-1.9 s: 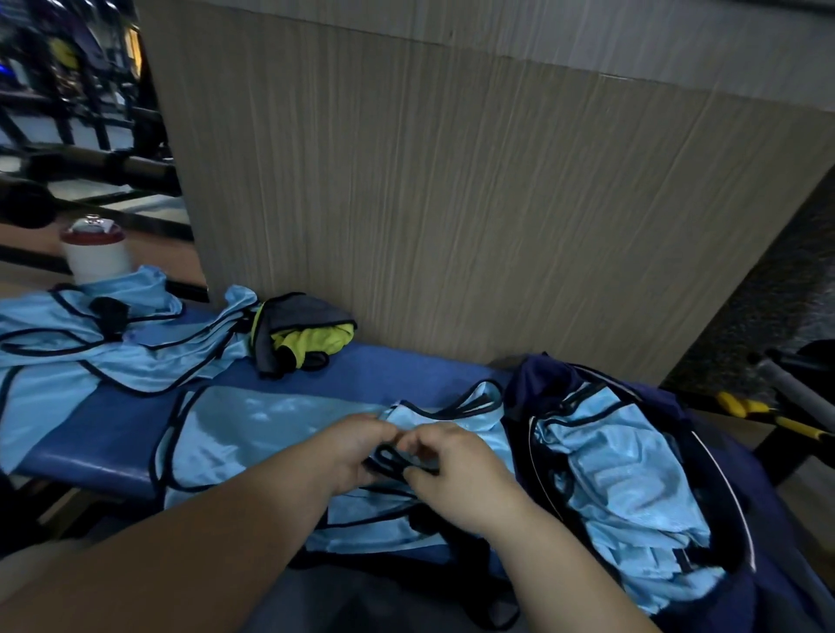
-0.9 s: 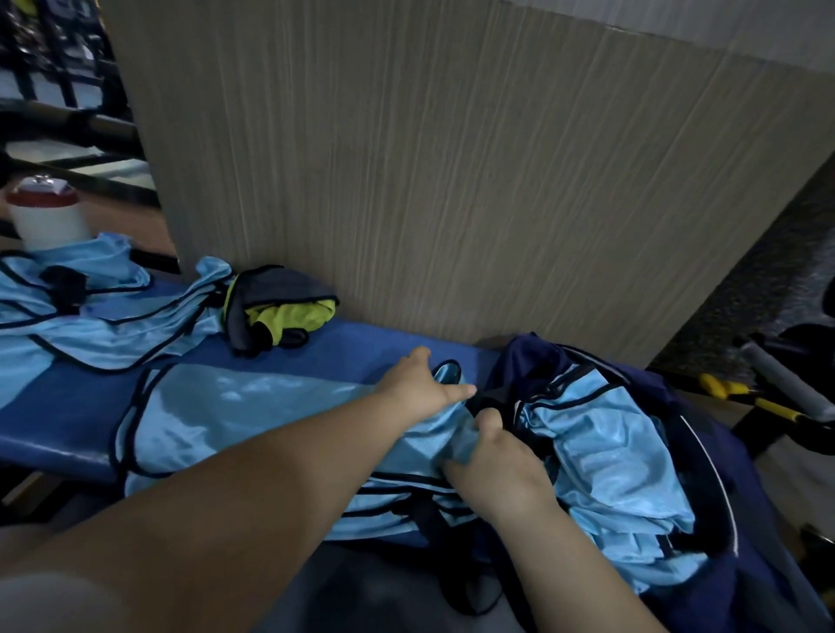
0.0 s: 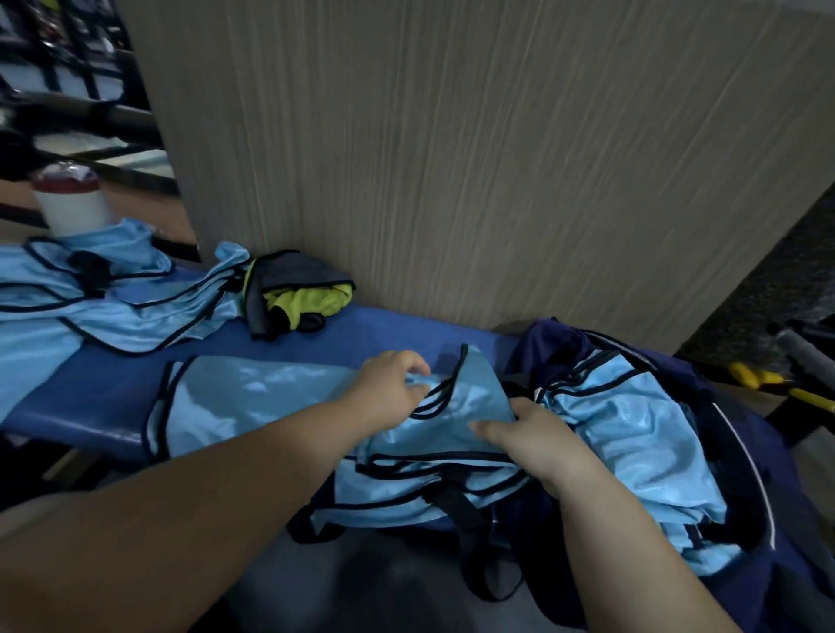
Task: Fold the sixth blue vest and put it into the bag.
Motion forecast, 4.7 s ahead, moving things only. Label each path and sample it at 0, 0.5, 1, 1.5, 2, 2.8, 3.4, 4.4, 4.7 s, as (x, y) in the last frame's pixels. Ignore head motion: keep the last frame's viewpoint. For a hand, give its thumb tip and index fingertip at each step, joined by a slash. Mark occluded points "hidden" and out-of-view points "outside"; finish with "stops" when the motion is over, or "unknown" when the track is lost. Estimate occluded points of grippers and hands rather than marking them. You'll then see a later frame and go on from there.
light blue vest with black trim: (359, 450) (362, 421) (407, 411) (373, 427) (325, 416) (348, 424) (353, 428) (359, 374) (357, 389)
left hand: (425, 382)/(425, 369) (360, 441)/(364, 387) (385, 411)/(387, 372) (361, 343)/(368, 354) (295, 359)/(289, 341) (331, 404)/(324, 359) (304, 383)/(283, 360) (305, 327)/(307, 283) (273, 358)/(311, 309)
right hand: (468, 425)/(482, 418) (489, 383)/(485, 380) (540, 347)/(535, 345) (425, 347)/(418, 322) (332, 398)/(325, 354) (364, 415)/(382, 385) (398, 406)/(417, 380) (432, 358)/(430, 335) (435, 401)/(424, 366)

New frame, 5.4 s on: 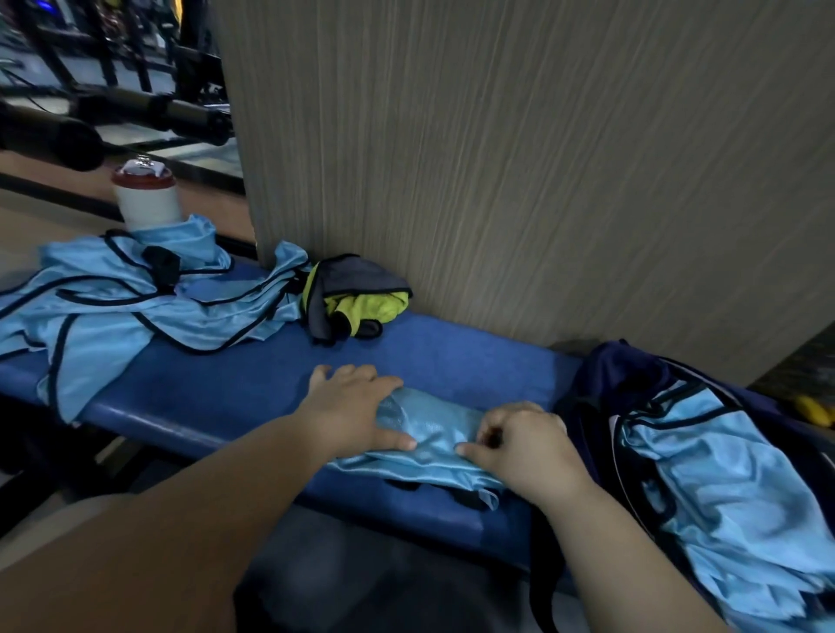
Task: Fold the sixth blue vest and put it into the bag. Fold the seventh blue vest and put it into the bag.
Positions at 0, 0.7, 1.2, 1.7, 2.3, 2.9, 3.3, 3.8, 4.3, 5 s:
light blue vest with black trim: (428, 441) (448, 452) (658, 435) (681, 433) (680, 433) (681, 424) (705, 451) stops
light blue vest with black trim: (170, 324) (170, 324) (170, 324) (170, 324) (170, 324) (170, 324) (170, 324) (170, 324) (170, 324) (231, 329)
navy duffel bag: (698, 483) (698, 483) (698, 483) (765, 554) (744, 536) (734, 527) (596, 411) stops
left hand: (417, 438)/(403, 377) (424, 410)/(445, 399) (630, 390)/(666, 348) (645, 419)/(637, 372) (623, 386)/(618, 398) (644, 363)/(639, 370) (531, 374)/(518, 366) (269, 337)/(249, 315) (195, 326)/(171, 293) (235, 322)/(229, 331)
right hand: (454, 445)/(482, 450) (451, 467)/(456, 403) (674, 445)/(682, 370) (673, 433)/(701, 360) (643, 457)/(649, 412) (658, 426)/(643, 426) (597, 386)/(578, 351) (306, 369)/(304, 340) (231, 326)/(218, 269) (318, 347)/(326, 357)

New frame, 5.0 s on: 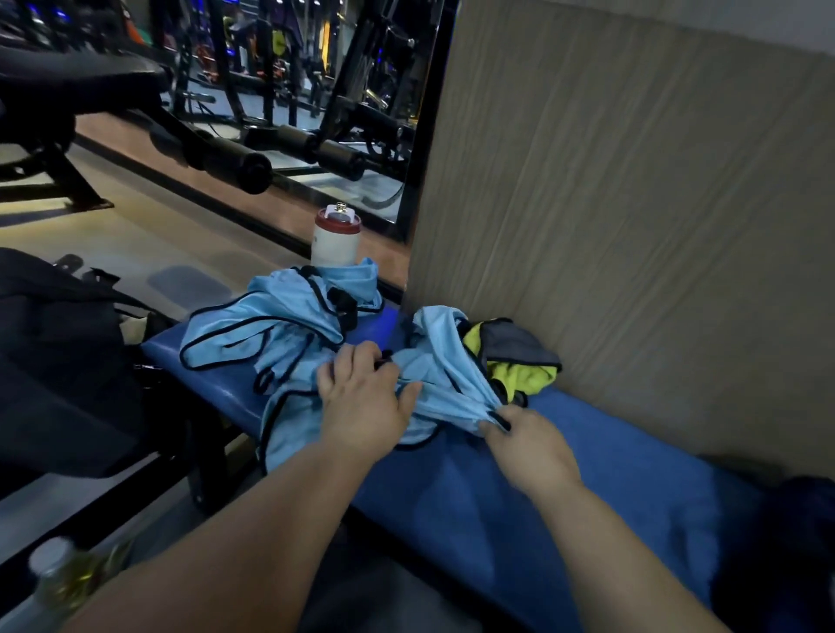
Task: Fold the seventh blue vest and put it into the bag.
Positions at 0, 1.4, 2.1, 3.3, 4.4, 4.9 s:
light blue vest with black trim: (411, 385) (606, 599) (675, 605) outside (641, 597) (641, 594)
left hand: (421, 381)/(399, 381) (559, 469)/(569, 425) (576, 487)/(548, 469) (607, 443)/(619, 386) (611, 408)/(613, 420) (591, 411)/(618, 407)
right hand: (484, 418)/(488, 429) (635, 499)/(634, 512) outside (610, 475)/(620, 507) (713, 485)/(722, 479) (754, 536)/(768, 535)

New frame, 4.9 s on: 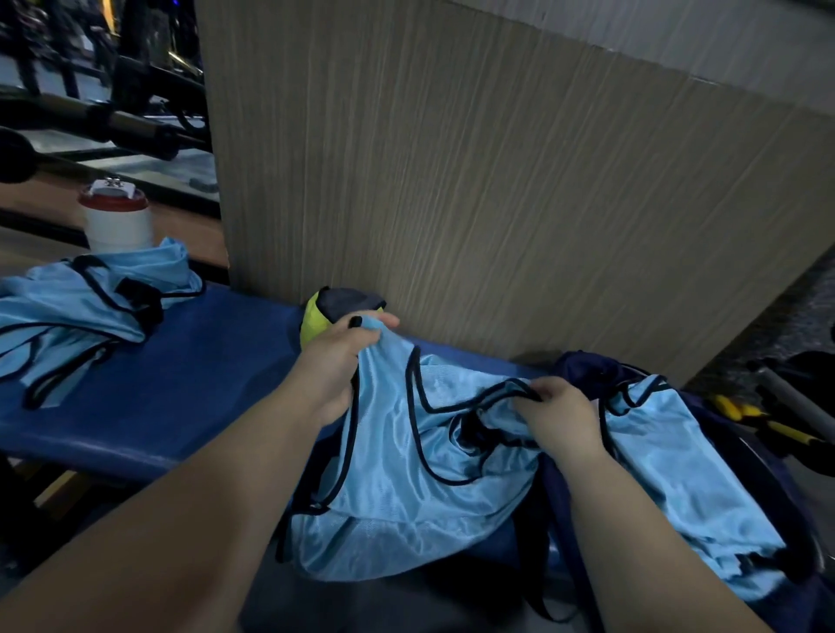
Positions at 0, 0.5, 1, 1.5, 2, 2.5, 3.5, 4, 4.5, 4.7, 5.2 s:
light blue vest with black trim: (411, 457) (413, 478) (409, 466) (405, 466) (410, 465) (407, 476) (436, 497) (501, 608) (509, 611) (506, 596) (552, 590)
left hand: (382, 334)/(400, 325) (461, 407)/(438, 370) (421, 347)/(424, 328) (410, 345)/(398, 314) (429, 358)/(411, 309) (415, 349)/(424, 347) (465, 344)/(450, 321) (419, 128)/(453, 40) (453, 207)/(444, 201) (444, 219)/(428, 222) (416, 275)/(453, 278)
right hand: (516, 398)/(524, 394) (454, 357)/(447, 348) (415, 398)/(432, 380) (419, 392)/(444, 396) (468, 342)/(484, 367) (430, 395)/(440, 358) (516, 310)/(521, 336) outside (766, 290)/(757, 305) (766, 336)/(729, 339) (713, 366)/(746, 360)

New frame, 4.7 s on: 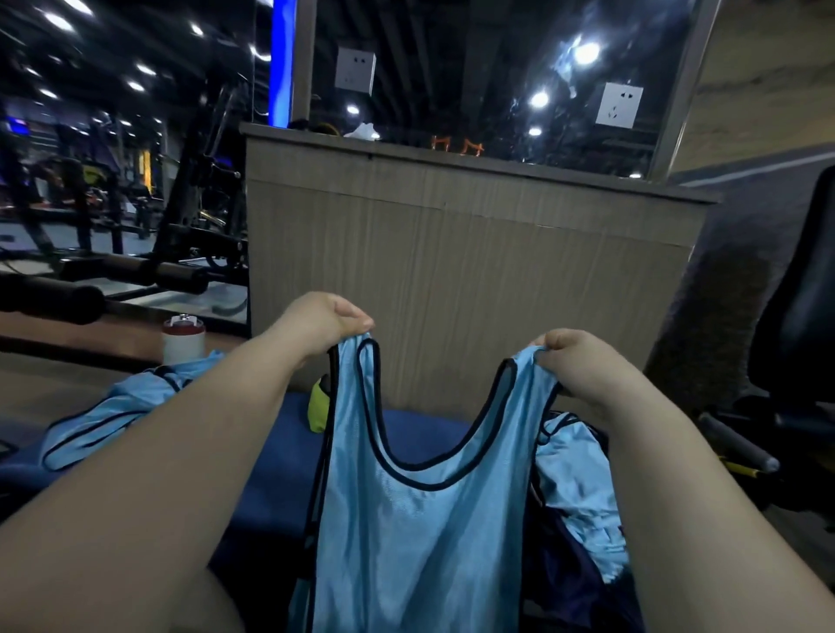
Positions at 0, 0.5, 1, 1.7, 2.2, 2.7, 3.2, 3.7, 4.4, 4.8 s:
light blue vest with black trim: (424, 516) (443, 502) (428, 490) (428, 470) (430, 459) (440, 461) (454, 451) (434, 455) (437, 476) (440, 451)
left hand: (377, 320)/(371, 322) (365, 347)/(386, 348) (372, 317)/(353, 329) (414, 303)/(406, 309) (457, 317)/(463, 308) (452, 284)/(453, 270) (456, 422)/(464, 393) (423, 418)/(427, 416) (442, 401)/(435, 374) (435, 455)/(441, 428)
right hand: (540, 360)/(521, 363) (506, 375)/(525, 372) (523, 345)/(535, 347) (503, 324)/(501, 321) (480, 323)/(463, 298) (454, 303)/(469, 317) (471, 278)/(478, 290) (525, 300)/(522, 288) (437, 369)/(444, 369) (466, 336)/(467, 338)

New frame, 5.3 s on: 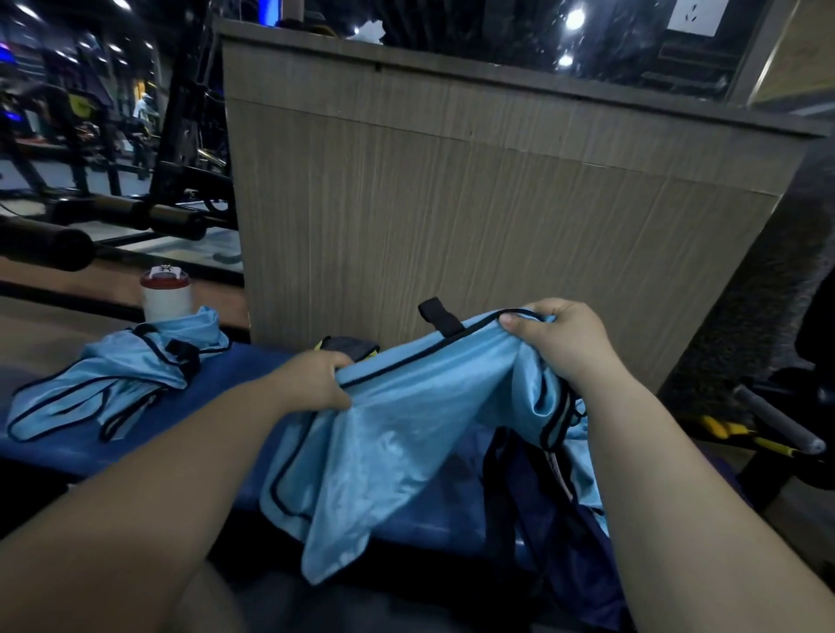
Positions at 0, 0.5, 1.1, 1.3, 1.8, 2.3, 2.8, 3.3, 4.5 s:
light blue vest with black trim: (411, 411) (379, 329) (338, 426) (340, 429) (338, 428) (329, 428) (351, 439) (369, 419) (398, 452)
left hand: (350, 405)/(358, 383) (256, 329)/(278, 285) (239, 425)/(272, 417) (289, 412)/(296, 408) (289, 400)/(257, 395) (202, 391)/(198, 385) (354, 427)/(366, 411) (389, 465)/(391, 441) (397, 484)/(377, 432)
right hand: (496, 318)/(505, 322) (492, 332)/(481, 314) (438, 478)/(427, 461) (442, 479)/(428, 465) (421, 487)/(388, 449) (416, 486)/(389, 449) (468, 456)/(468, 416) (547, 392)/(532, 383) (591, 402)/(569, 389)

